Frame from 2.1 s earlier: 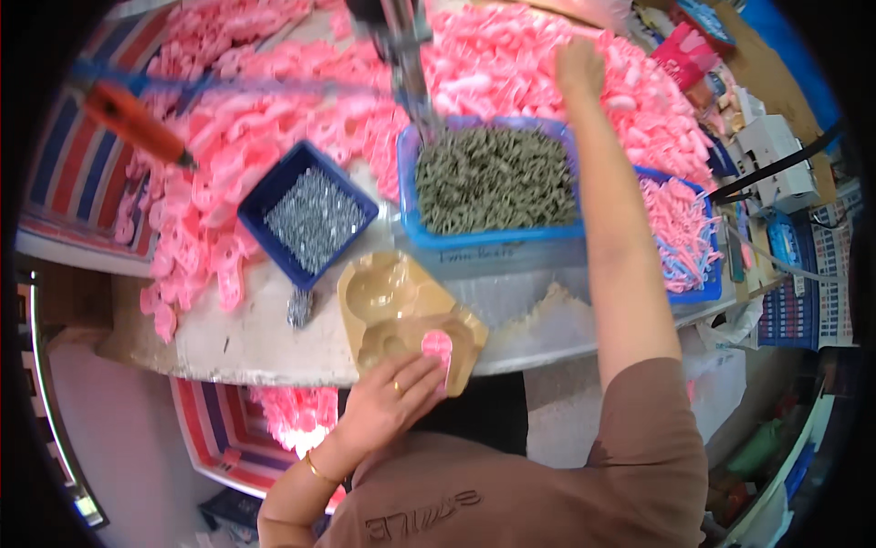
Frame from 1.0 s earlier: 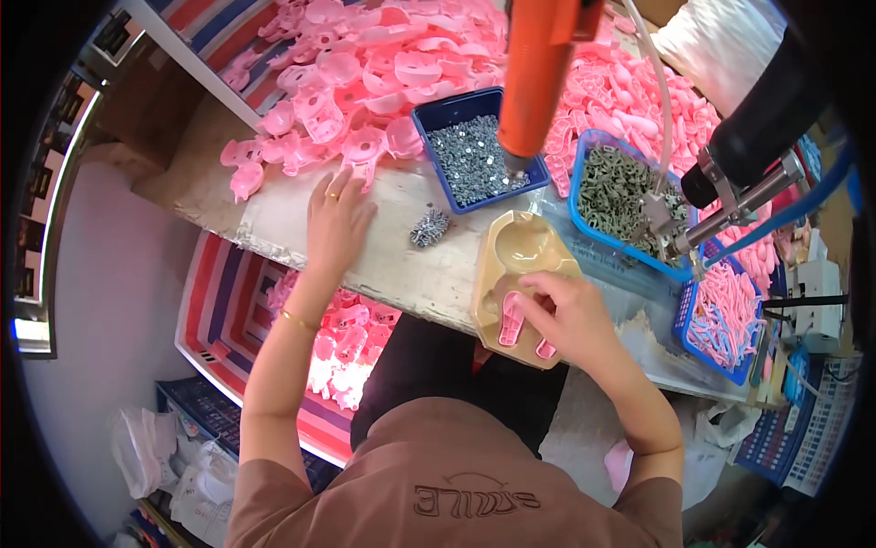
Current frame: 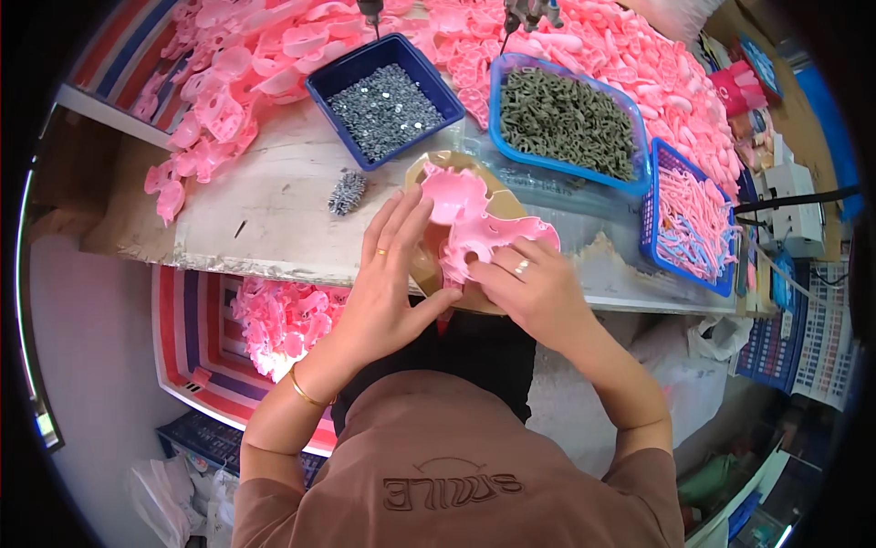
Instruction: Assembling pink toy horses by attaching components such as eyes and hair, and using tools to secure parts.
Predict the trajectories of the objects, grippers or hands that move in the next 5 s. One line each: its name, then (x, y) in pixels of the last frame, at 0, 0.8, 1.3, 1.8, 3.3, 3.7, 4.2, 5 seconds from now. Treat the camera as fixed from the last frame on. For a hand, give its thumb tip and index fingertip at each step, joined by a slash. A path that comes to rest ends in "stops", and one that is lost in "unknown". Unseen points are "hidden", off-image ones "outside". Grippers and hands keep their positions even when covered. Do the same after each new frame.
small grey plastic connector: hidden hidden hidden (578, 130) (509, 241) (509, 253) (511, 254) (452, 241)
thin pink plastic rod: hidden hidden hidden hidden (581, 217) (521, 253) (520, 255) (466, 239)
left hand: (449, 289)/(429, 200) (478, 279)/(486, 212) (473, 280)/(483, 222) (478, 279)/(488, 223) (494, 229)/(502, 228) (505, 232)/(502, 240) (505, 238)/(500, 241) (414, 211)/(422, 199)
right hand: (490, 286)/(480, 267) (517, 289)/(521, 243) (557, 181)/(555, 165) (584, 121)/(581, 117) (592, 227)/(577, 194) (533, 266)/(534, 241) (527, 262)/(544, 265) (470, 256)/(471, 238)

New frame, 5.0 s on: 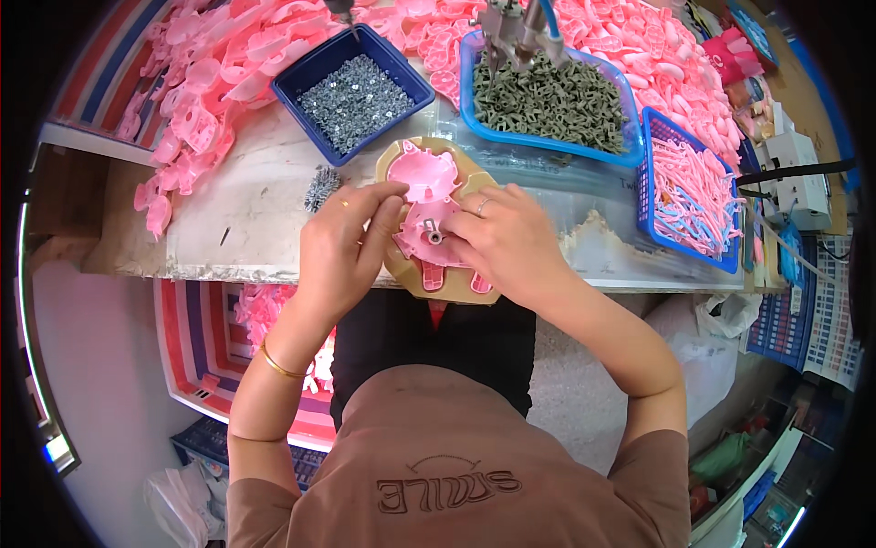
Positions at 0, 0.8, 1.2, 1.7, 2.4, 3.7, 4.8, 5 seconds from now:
orange electric screwdriver: (339, 5) (339, 5) (339, 5) (339, 5) outside (588, 78) (586, 102) (572, 112)
thin pink plastic rod: (449, 226) (454, 237) (459, 233) stops
left hand: (387, 202)/(395, 189) (422, 272)/(425, 251) (424, 271)/(428, 246) (400, 230)/(398, 208) (361, 133)/(364, 130) (483, 258)/(482, 224) (476, 263)/(472, 228) (477, 263)/(474, 227)
right hand: (453, 244)/(453, 225) (468, 246)/(467, 231) (484, 241)/(495, 233) (339, 113)/(362, 12) (350, 46)/outside (474, 158)/(474, 96) (495, 158)/(500, 115) (494, 164)/(499, 124)

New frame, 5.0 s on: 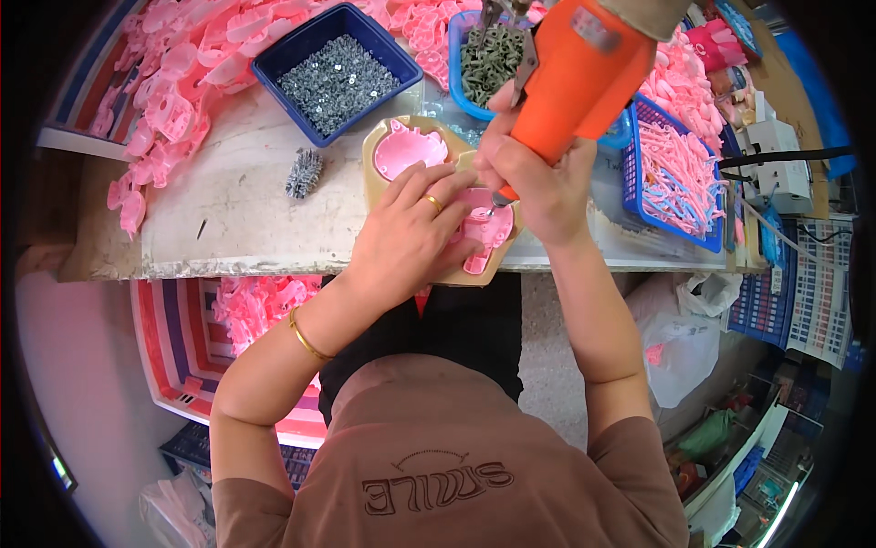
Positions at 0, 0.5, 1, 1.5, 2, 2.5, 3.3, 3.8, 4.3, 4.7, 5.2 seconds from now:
orange electric screwdriver: (572, 89) (564, 85) outside stops
black pneumatic screwdriver with blue hose: outside outside outside (536, 22) (540, 40) outside stops
pink horse body half: (438, 189) (438, 189) (438, 189) (438, 189) (438, 189) (460, 197) hidden hidden hidden hidden hidden
pink horse hind leg: (475, 262) (475, 262) (475, 262) (475, 262) (475, 262) (490, 273) hidden hidden hidden hidden hidden
pink horse hind leg: hidden hidden hidden hidden hidden hidden (585, 45) (514, 180) (464, 223) (489, 227) (475, 260)
left hand: (467, 244)/(462, 207) (465, 240)/(465, 203) (434, 262)/(437, 220) (435, 261)/(444, 221) (439, 261)/(443, 222) (414, 263)/(419, 247) (401, 255)/(421, 203) (486, 240)/(517, 207) (451, 279)/(475, 250) (469, 284)/(493, 257) (430, 317)/(459, 302)

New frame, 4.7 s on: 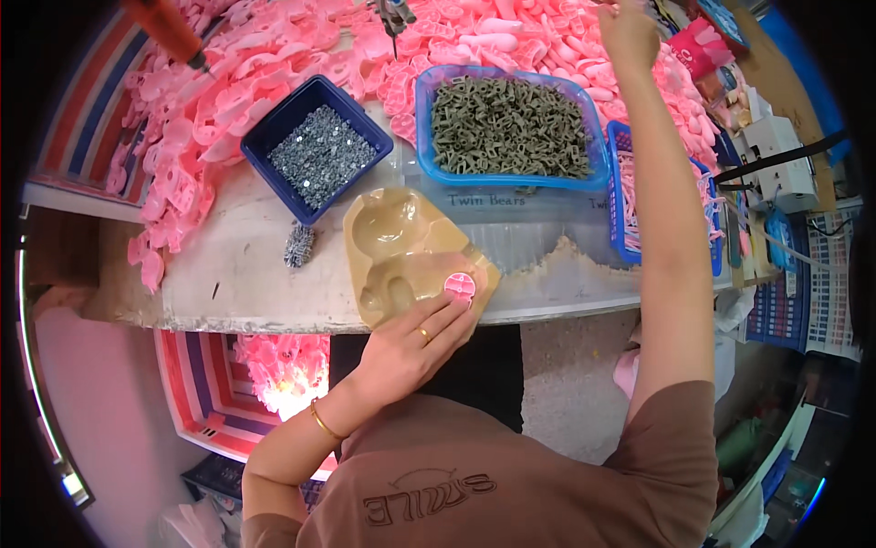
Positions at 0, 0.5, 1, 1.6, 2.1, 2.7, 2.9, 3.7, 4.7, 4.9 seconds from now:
pink horse body half: hidden hidden (166, 208) (402, 260) (415, 268) stops
pink horse hind leg: (460, 289) (448, 322) stops
pink horse front leg: hidden (398, 307) (395, 314) hidden hidden hidden hidden hidden (400, 327) (400, 327)
small grey plastic connector: hidden hidden hidden hidden hidden hidden hidden (462, 230) (434, 261) (457, 259)
thin pink plastic rod: hidden hidden hidden hidden hidden hidden hidden hidden (638, 177) (554, 222)
left hand: (451, 339)/(469, 314) (414, 373)/(436, 361) (196, 214)/(182, 204) (453, 323)/(453, 307) (423, 318)/(409, 256) (426, 312)/(416, 255) unknown
right hand: (566, 9)/(581, 7) (402, 295)/(407, 278) (401, 291)/(405, 274) (476, 223)/(471, 218) (470, 309)/(459, 259) (472, 287)/(462, 251) (480, 151)/(475, 134) (480, 228)/(473, 208) (630, 173)/(625, 176) (573, 215)/(573, 213)

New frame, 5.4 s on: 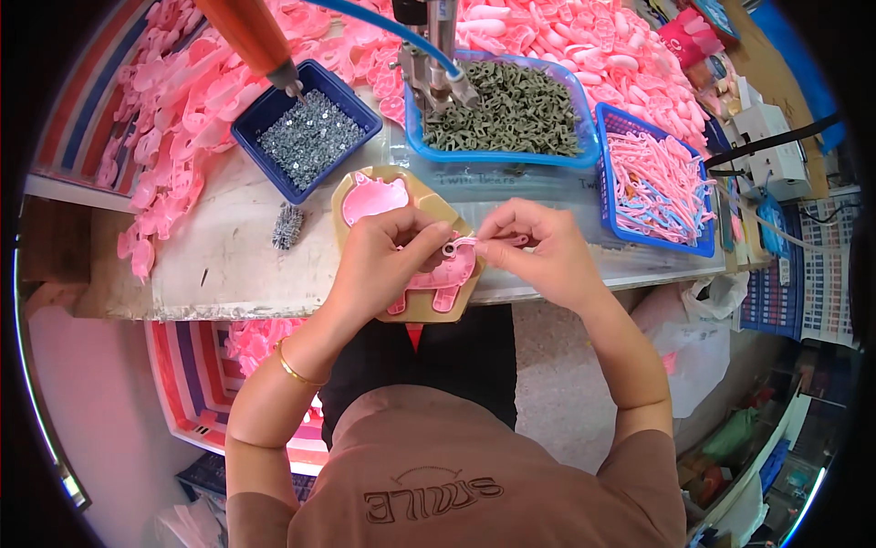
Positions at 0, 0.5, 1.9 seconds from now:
small grey plastic connector: (448, 248) (450, 265) (392, 261)
thin pink plastic rod: (482, 241) (474, 260) (423, 257)
left hand: (443, 229)/(443, 237) (443, 239)/(448, 250) (395, 299)/(396, 273)
right hand: (480, 249)/(481, 239) (484, 262)/(478, 252) (444, 265)/(441, 249)

